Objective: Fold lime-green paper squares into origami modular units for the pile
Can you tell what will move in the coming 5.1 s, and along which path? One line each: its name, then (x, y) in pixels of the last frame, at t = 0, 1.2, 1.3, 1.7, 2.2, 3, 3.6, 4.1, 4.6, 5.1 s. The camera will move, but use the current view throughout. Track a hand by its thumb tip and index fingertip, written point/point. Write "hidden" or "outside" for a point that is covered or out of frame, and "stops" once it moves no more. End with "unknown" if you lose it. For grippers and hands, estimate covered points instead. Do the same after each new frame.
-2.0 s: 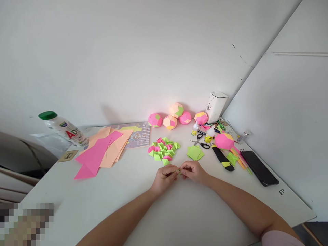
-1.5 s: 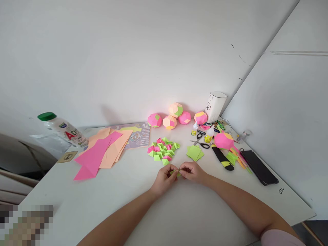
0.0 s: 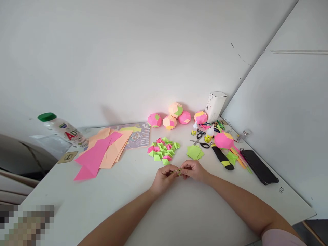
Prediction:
left hand: (179, 172)/(180, 173) (176, 166)/(177, 176) (177, 167)/(178, 177) (176, 166)/(175, 175) (176, 165)/(175, 174) (177, 165)/(175, 173) (177, 165)/(176, 170) (174, 163)/(176, 170) (176, 165)/(179, 169) (178, 169)/(183, 170)

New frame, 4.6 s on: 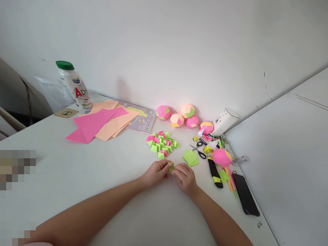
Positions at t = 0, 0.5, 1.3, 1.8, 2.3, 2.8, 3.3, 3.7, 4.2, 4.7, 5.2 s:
left hand: (172, 164)/(173, 169) (173, 169)/(177, 172) (173, 167)/(177, 171) (173, 164)/(173, 173) (174, 167)/(176, 176) (174, 169)/(177, 177) (175, 172)/(174, 178) (174, 170)/(171, 176) (174, 170)/(170, 178) (175, 167)/(169, 174) (173, 165)/(170, 170)
right hand: (176, 172)/(170, 172) (176, 169)/(174, 172) (175, 168)/(176, 167) (176, 168)/(176, 170) (176, 168)/(176, 171) (175, 169)/(175, 171) (175, 170)/(176, 173) (174, 172)/(174, 172) (175, 174)/(174, 175) (177, 171)/(178, 174) (177, 169)/(180, 167)

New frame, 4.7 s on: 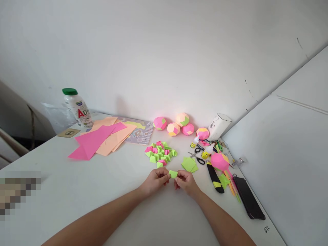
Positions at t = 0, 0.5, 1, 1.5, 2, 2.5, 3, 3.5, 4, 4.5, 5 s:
left hand: (173, 174)/(167, 182) (171, 172)/(168, 178) (172, 173)/(172, 171) (171, 173)/(168, 178) (172, 174)/(174, 176) (173, 176)/(175, 180) (171, 176)/(175, 173) (172, 176)/(174, 170) (172, 178)/(177, 175) (171, 177)/(174, 170) (172, 181)/(176, 171)
right hand: (175, 179)/(176, 182) (175, 176)/(178, 174) (173, 180)/(175, 180) (174, 179)/(171, 178) (171, 182)/(171, 183) (173, 179)/(172, 181) (174, 179)/(172, 180) (172, 181)/(170, 182) (173, 180)/(173, 181) (176, 175)/(176, 173) (173, 183)/(172, 181)

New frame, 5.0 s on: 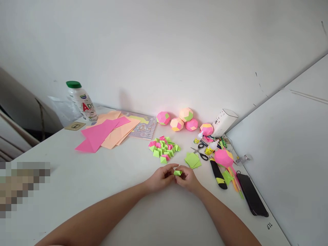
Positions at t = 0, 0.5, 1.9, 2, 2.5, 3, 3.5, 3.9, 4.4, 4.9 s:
left hand: (176, 176)/(180, 167) (173, 176)/(177, 166) (175, 169)/(172, 171) (174, 167)/(173, 170) (176, 171)/(178, 167) (176, 175)/(179, 168) (174, 175)/(178, 164) (174, 177)/(179, 166) (174, 171)/(176, 165) (174, 167)/(175, 170)
right hand: (176, 178)/(175, 176) (178, 177)/(177, 175) (178, 175)/(176, 174) (178, 175)/(175, 175) (177, 175)/(174, 176) (176, 175)/(176, 176) (176, 176)/(176, 173) (179, 177)/(177, 177) (179, 175)/(175, 170) (180, 169)/(176, 166)

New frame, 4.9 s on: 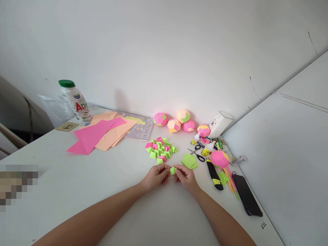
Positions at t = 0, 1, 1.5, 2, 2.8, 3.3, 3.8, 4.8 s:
lime-green origami unit: (173, 171) (174, 167) (167, 173) (149, 158) stops
lime-green origami unit: hidden hidden hidden hidden hidden hidden (183, 156) (172, 169)
lime-green origami unit: hidden hidden hidden hidden (174, 151) (173, 150) (179, 156) (179, 156)
left hand: (170, 168)/(172, 172) (177, 206)/(182, 199) (179, 221)/(188, 197) (179, 222)/(187, 199) (178, 222)/(188, 200) (179, 221)/(188, 199) (178, 200)/(184, 191) (174, 170)/(174, 170)
right hand: (177, 171)/(173, 167) (177, 169)/(177, 170) (172, 173)/(171, 175) (151, 157)/(150, 163) (188, 164)/(187, 159) (179, 156)/(172, 147) (180, 158)/(178, 152) (176, 169)/(175, 168)

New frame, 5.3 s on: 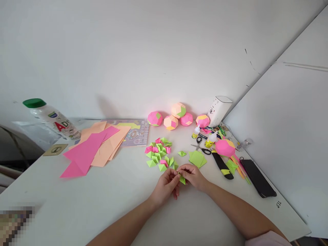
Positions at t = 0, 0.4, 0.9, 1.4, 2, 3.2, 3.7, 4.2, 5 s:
lime-green origami unit: (182, 179) (178, 176) (178, 178) (178, 176) (180, 173) (178, 176) (179, 181) (177, 174) (177, 172)
left hand: (181, 174)/(177, 177) (178, 170)/(176, 175) (177, 171)/(176, 177) (182, 175)/(177, 179) (183, 177)/(180, 178) (178, 170)/(176, 178) (182, 174)/(176, 180) (181, 175)/(179, 179) (174, 176)/(180, 168)

